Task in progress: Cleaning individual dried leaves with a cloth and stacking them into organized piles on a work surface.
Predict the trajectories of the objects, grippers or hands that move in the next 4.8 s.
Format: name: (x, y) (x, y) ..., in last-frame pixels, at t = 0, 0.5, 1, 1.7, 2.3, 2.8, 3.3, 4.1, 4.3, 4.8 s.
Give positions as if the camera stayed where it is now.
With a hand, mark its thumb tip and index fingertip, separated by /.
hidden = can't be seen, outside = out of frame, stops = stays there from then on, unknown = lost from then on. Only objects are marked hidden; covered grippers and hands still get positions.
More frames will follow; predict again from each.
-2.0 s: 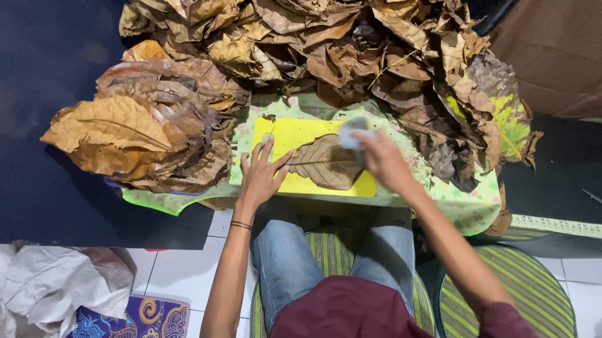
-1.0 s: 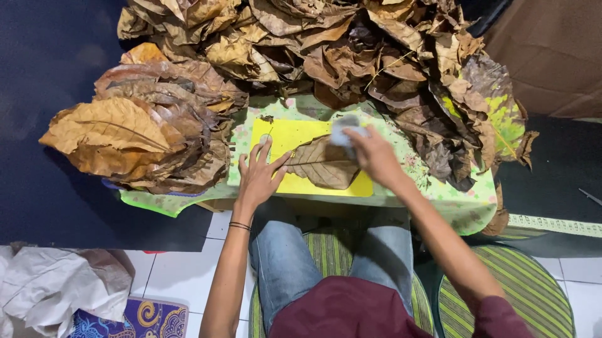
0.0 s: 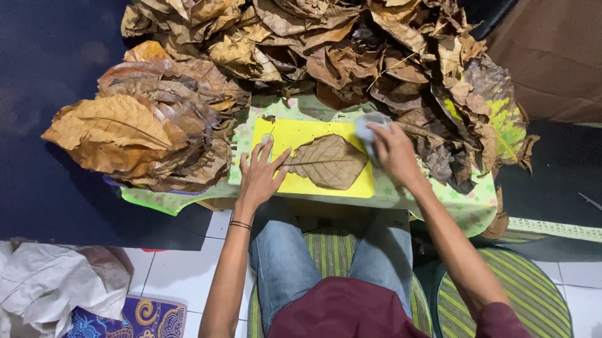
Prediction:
light blue cloth: (371, 130) (307, 159) (380, 150) (343, 171) (305, 159) (346, 153) (328, 142) (386, 138) (327, 141) (331, 144)
right hand: (375, 140)/(367, 128) (313, 175)/(307, 166) (391, 159)/(377, 153) (350, 184)/(339, 177) (314, 173)/(304, 161) (351, 168)/(345, 157) (325, 154)/(329, 147) (385, 140)/(392, 142) (326, 148)/(329, 147) (331, 158)/(336, 155)

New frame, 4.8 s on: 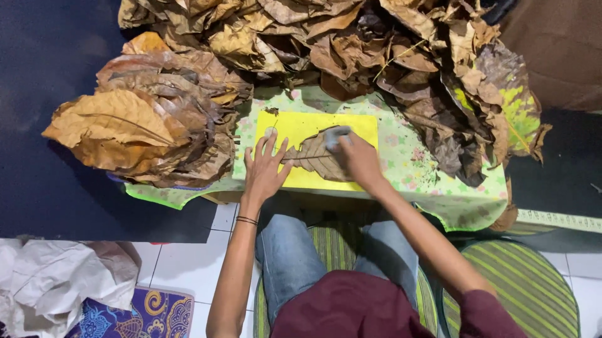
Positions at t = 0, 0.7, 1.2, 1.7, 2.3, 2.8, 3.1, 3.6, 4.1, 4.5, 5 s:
light blue cloth: (336, 137) (315, 127) (373, 129) (310, 136) (368, 139) (311, 154) (336, 153) (392, 132) (377, 128) (386, 140) (386, 140)
left hand: (291, 163)/(287, 143) (293, 162)/(289, 142) (292, 161)/(288, 142) (293, 162)/(289, 143) (292, 162)/(288, 143) (293, 161)/(289, 142) (292, 162)/(288, 142) (293, 161)/(289, 143) (290, 163)/(286, 156) (289, 163)/(285, 158) (280, 153)/(286, 153)
right hand: (336, 151)/(341, 148) (313, 139)/(316, 135) (366, 135)/(373, 135) (310, 145)/(316, 144) (364, 146)/(371, 147) (309, 165)/(314, 164) (338, 164)/(342, 162) (394, 135)/(399, 134) (369, 135)/(376, 123) (351, 139)/(355, 140) (354, 132)/(356, 132)

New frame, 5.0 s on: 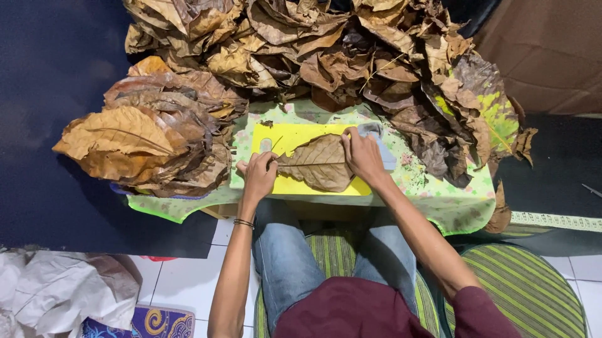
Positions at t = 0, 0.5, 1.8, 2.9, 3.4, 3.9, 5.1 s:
tan veined dried leaf: (320, 162) (320, 157) (114, 119) (131, 144) (118, 143) stops
left hand: (274, 160)/(280, 161) (282, 143)/(276, 159) (18, 109)/(8, 128) (116, 136)/(104, 123) (176, 70)/(171, 53) (329, 51)/(324, 32) (337, 30)/(338, 37)
right hand: (342, 138)/(345, 138) (344, 134)/(348, 147) (126, 88)/(144, 102) (124, 141)/(127, 133) (238, 65)/(234, 68) (378, 51)/(376, 48) (384, 26)/(373, 24)

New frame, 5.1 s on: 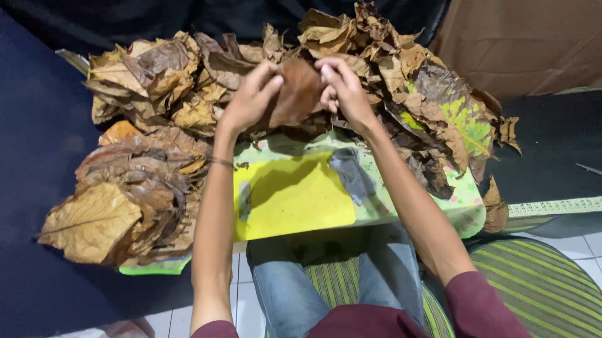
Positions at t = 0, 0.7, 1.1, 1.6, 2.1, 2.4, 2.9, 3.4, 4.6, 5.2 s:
light blue cloth: (352, 175) (352, 175) (352, 175) (352, 175) (336, 159) (279, 189) (351, 165) (284, 188) (326, 170) (285, 185)
small reddish-brown leaf: (295, 92) (307, 192) (310, 191) (303, 193) (306, 194) (309, 188) (306, 193) (310, 189) (302, 191) (309, 186)
left hand: (280, 79)/(283, 86) (296, 206)/(295, 190) (294, 216)/(294, 194) (296, 222)/(291, 196) (289, 225)/(283, 202) (291, 224)/(283, 209) (289, 225)/(283, 203) stops
right hand: (324, 68)/(316, 65) (322, 189)/(327, 178) (287, 211)/(284, 188) (298, 201)/(294, 185) (333, 164)/(335, 152) (281, 204)/(272, 193) (348, 175)/(345, 166) (282, 204)/(277, 191) (330, 190)/(324, 170) (290, 198)/(281, 188)

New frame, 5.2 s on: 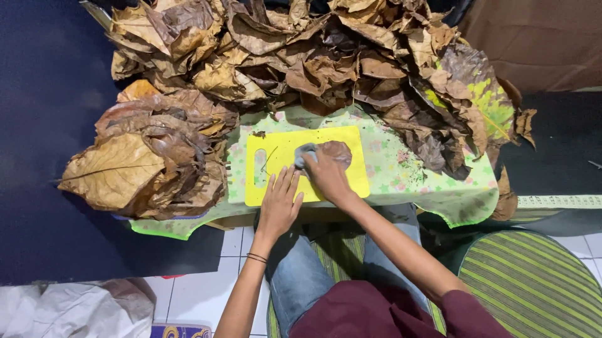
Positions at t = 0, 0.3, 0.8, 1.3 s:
light blue cloth: (305, 155) (356, 140) (306, 157) (363, 136)
right hand: (309, 167)/(301, 157) (354, 155)/(349, 138) (313, 172)/(303, 160) (365, 146)/(361, 134)

